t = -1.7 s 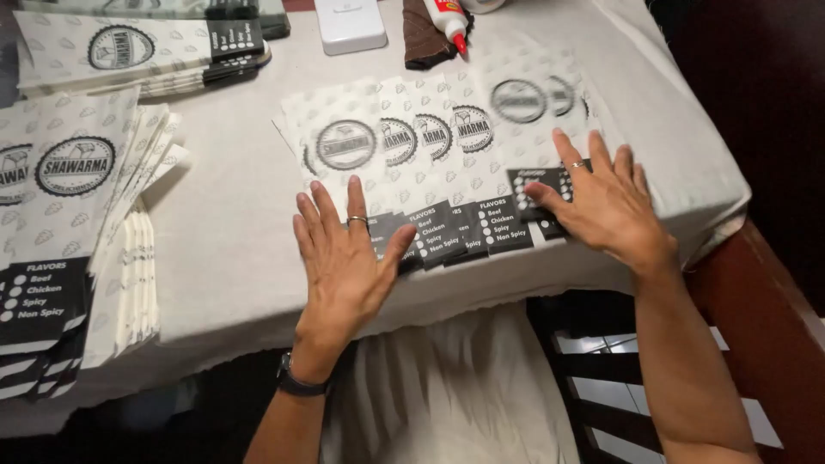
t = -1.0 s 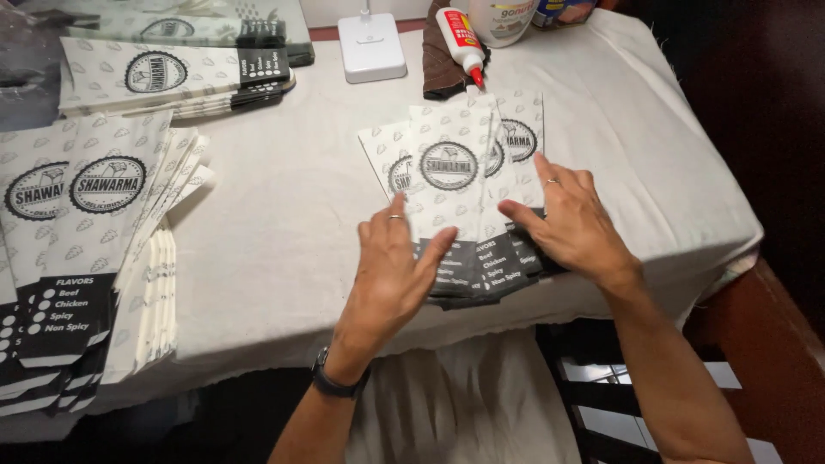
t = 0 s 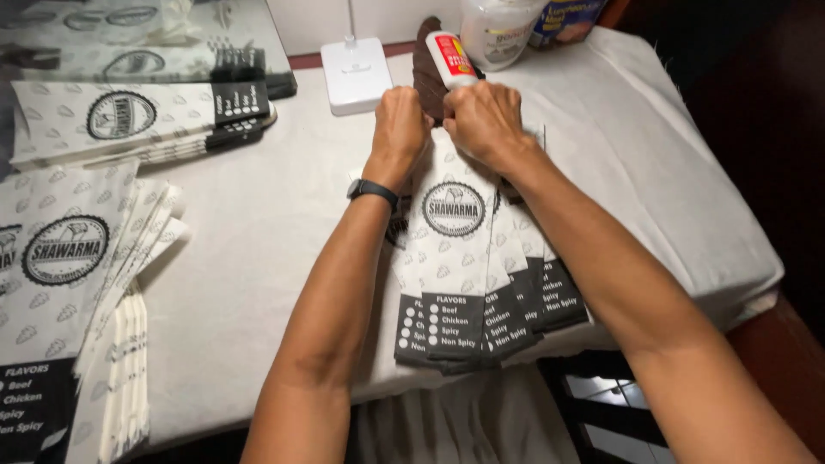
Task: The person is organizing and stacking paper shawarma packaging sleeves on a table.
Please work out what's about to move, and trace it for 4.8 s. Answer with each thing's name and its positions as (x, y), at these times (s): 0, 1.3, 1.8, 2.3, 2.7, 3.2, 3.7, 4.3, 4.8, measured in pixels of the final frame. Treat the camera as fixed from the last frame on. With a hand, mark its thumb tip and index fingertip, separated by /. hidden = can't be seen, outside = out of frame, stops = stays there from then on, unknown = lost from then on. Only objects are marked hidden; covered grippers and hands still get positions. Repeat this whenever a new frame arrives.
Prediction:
stack of shawarma paper sleeves: (467, 245) (464, 205) (425, 204) (435, 226) (431, 214) (471, 265) (490, 258) (486, 262) (481, 262)
left hand: (420, 113)/(413, 121) (440, 197)/(461, 181) (414, 194)/(412, 191) (447, 202)/(441, 193) (465, 221)/(468, 197) (413, 298)/(336, 223) (430, 287)/(377, 239) (419, 289)/(365, 236) (422, 292)/(371, 239)
right hand: (449, 117)/(456, 122) (501, 218)/(474, 95) (564, 218)/(555, 196) (554, 401)/(620, 222) (503, 247)/(543, 216) (564, 278)/(586, 213) (642, 227)/(667, 211) (620, 275)/(652, 240) (646, 269)/(659, 256)

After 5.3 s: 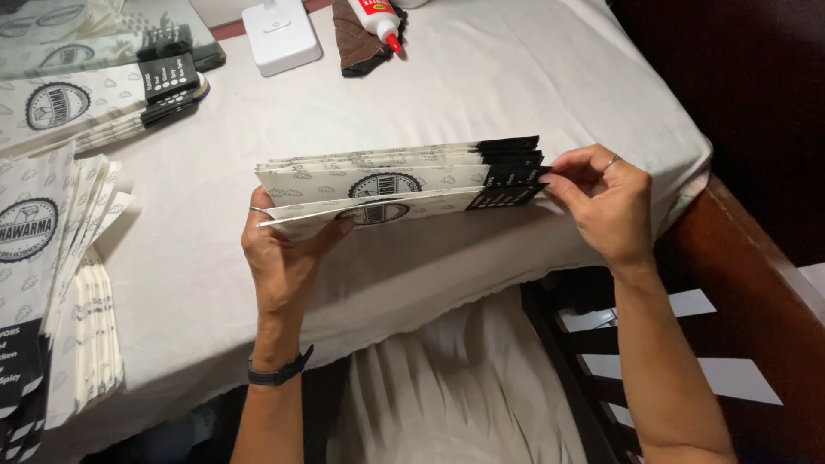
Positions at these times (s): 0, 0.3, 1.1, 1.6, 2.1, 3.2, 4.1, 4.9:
stack of shawarma paper sleeves: (402, 187) (400, 184) (401, 188) (400, 189) (400, 190) (401, 202) (401, 214) (401, 216)
left hand: (367, 223)/(311, 180) (369, 224)/(311, 181) (366, 224)/(309, 186) (362, 224)/(308, 186) (362, 227)/(305, 181) (360, 230)/(300, 178) (348, 229)/(296, 180) (342, 231)/(295, 183)
right hand: (543, 172)/(551, 164) (539, 174)/(541, 168) (547, 185)/(551, 171) (535, 172)/(542, 168) (548, 157)/(547, 151) (537, 196)/(537, 192) (526, 186)/(535, 180) (544, 185)/(569, 165)

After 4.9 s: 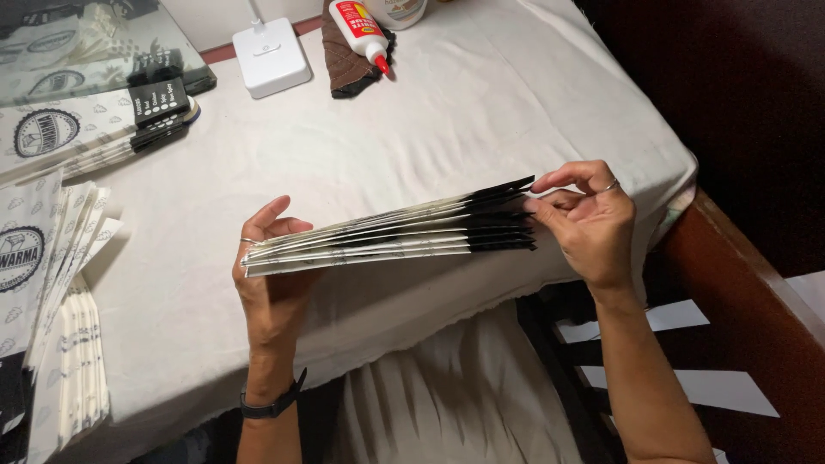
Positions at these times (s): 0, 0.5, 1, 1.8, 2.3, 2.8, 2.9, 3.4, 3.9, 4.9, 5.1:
stack of shawarma paper sleeves: (389, 235) (389, 225) (389, 225) (388, 231) (389, 222) (389, 230) (388, 230) (386, 228) (392, 227) (415, 417) (459, 429)
left hand: (331, 251)/(283, 204) (333, 243)/(286, 199) (340, 248)/(284, 197) (330, 249)/(281, 203) (340, 248)/(284, 199) (334, 250)/(284, 203) (332, 249)/(283, 202) (337, 246)/(287, 203) (333, 250)/(278, 203) (449, 452)/(410, 341) (491, 416)/(473, 408)
right hand: (530, 201)/(554, 181) (512, 201)/(521, 172) (515, 196)/(527, 179) (530, 188)/(530, 181) (520, 187)/(524, 183) (523, 175)/(528, 154) (521, 175)/(522, 167) (539, 196)/(512, 177) (486, 220)/(501, 170) (534, 378)/(533, 331) (496, 418)/(489, 383)

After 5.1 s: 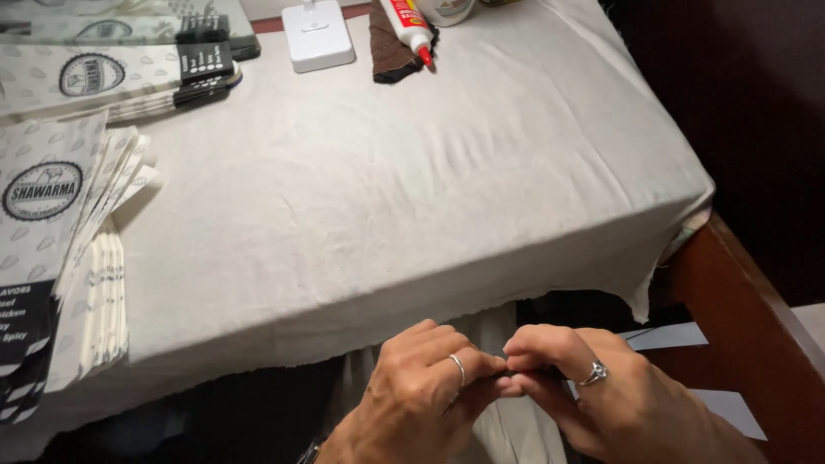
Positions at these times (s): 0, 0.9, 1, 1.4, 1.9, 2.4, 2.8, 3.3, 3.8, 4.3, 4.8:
stack of shawarma paper sleeves: (503, 374) (411, 347) (438, 352) (430, 362) (458, 352) (384, 245) (360, 227) (105, 38) (110, 62) stops
loose bunch of shawarma paper sleeves: (32, 232) (32, 232) (32, 232) (32, 232) (32, 232) (32, 232) (32, 232) (50, 235) (229, 204) (274, 197) (277, 183)
shawarma paper sleeve: hidden hidden hidden hidden hidden hidden hidden hidden (261, 177) (352, 160) (387, 147)
left hand: (519, 379)/(500, 371) (415, 332)/(409, 341) (430, 341)/(424, 346) (427, 338)/(423, 345) (468, 401)/(424, 306) (287, 271)/(247, 232) (252, 259)/(210, 223) (29, 309)/outside (279, 254)/(234, 212) (316, 265)/(308, 219) (416, 251)/(414, 232)
right hand: (517, 387)/(515, 352) (515, 311)/(498, 306) (463, 355)/(452, 319) (444, 339)/(447, 340) (459, 345)/(435, 306) (504, 222)/(500, 209) (475, 198)/(475, 179) (209, 30)/(207, 25) (261, 133)/(240, 97) (389, 247)/(370, 222) (438, 261)/(430, 233)

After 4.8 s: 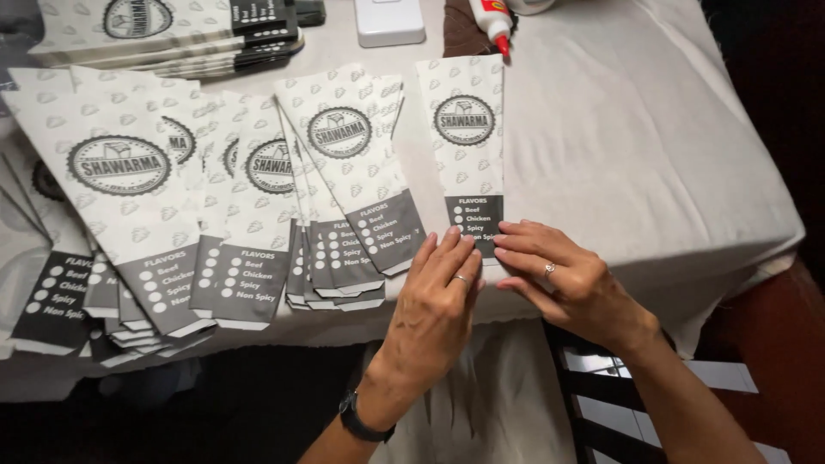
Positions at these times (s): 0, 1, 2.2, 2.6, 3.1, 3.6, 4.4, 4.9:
shawarma paper sleeve: (467, 157) (468, 172) (670, 133) (670, 133) (670, 133) (670, 133) (675, 139) (743, 139)
shawarma paper sleeve: hidden hidden hidden (511, 147) (497, 153) (511, 160) (529, 161) (677, 148)
shawarma paper sleeve: (357, 168) (357, 168) (476, 156) (458, 166) (422, 167) stops
left hand: (479, 273)/(478, 251) (465, 270)/(483, 267) (503, 277)/(498, 260) (495, 284)/(485, 264) (524, 283)/(515, 252) (518, 270)/(515, 265) (523, 268)/(533, 243) (684, 243)/(693, 222)
right hand: (500, 286)/(497, 256) (525, 262)/(510, 259) (515, 279)/(516, 252) (525, 284)/(523, 256) (521, 281)/(517, 250) (539, 269)/(543, 268) (678, 225)/(677, 211) (745, 218)/(745, 202)

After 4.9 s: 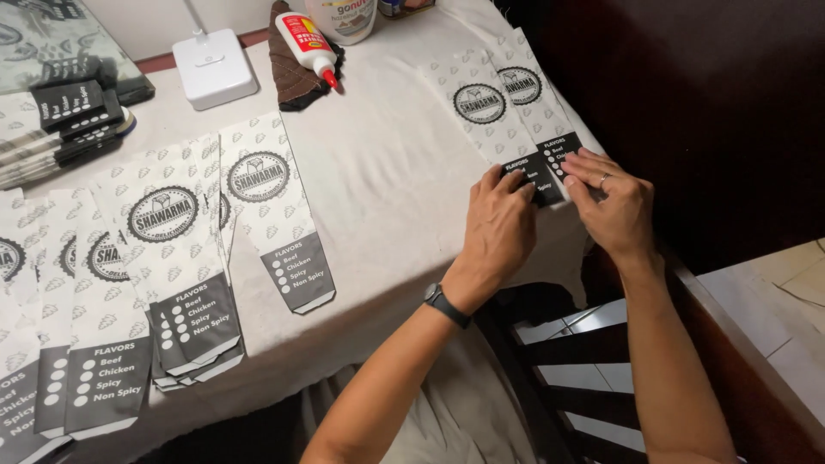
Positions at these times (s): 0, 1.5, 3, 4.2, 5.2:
shawarma paper sleeve: (534, 112) (502, 122) (534, 121) (507, 121) (507, 121)
shawarma paper sleeve: (494, 131) (469, 138) (496, 136) (477, 136) (477, 136)
shawarma paper sleeve: (271, 211) (321, 202) (449, 152) (436, 154) (436, 154)
left hand: (532, 209)/(532, 189) (363, 296)/(355, 288) (492, 231)/(491, 194) (371, 300)/(339, 275) (351, 297)/(350, 267)
right hand: (566, 175)/(561, 162) (381, 295)/(370, 285) (537, 205)/(531, 191) (365, 303)/(353, 275) (399, 269)/(391, 268)

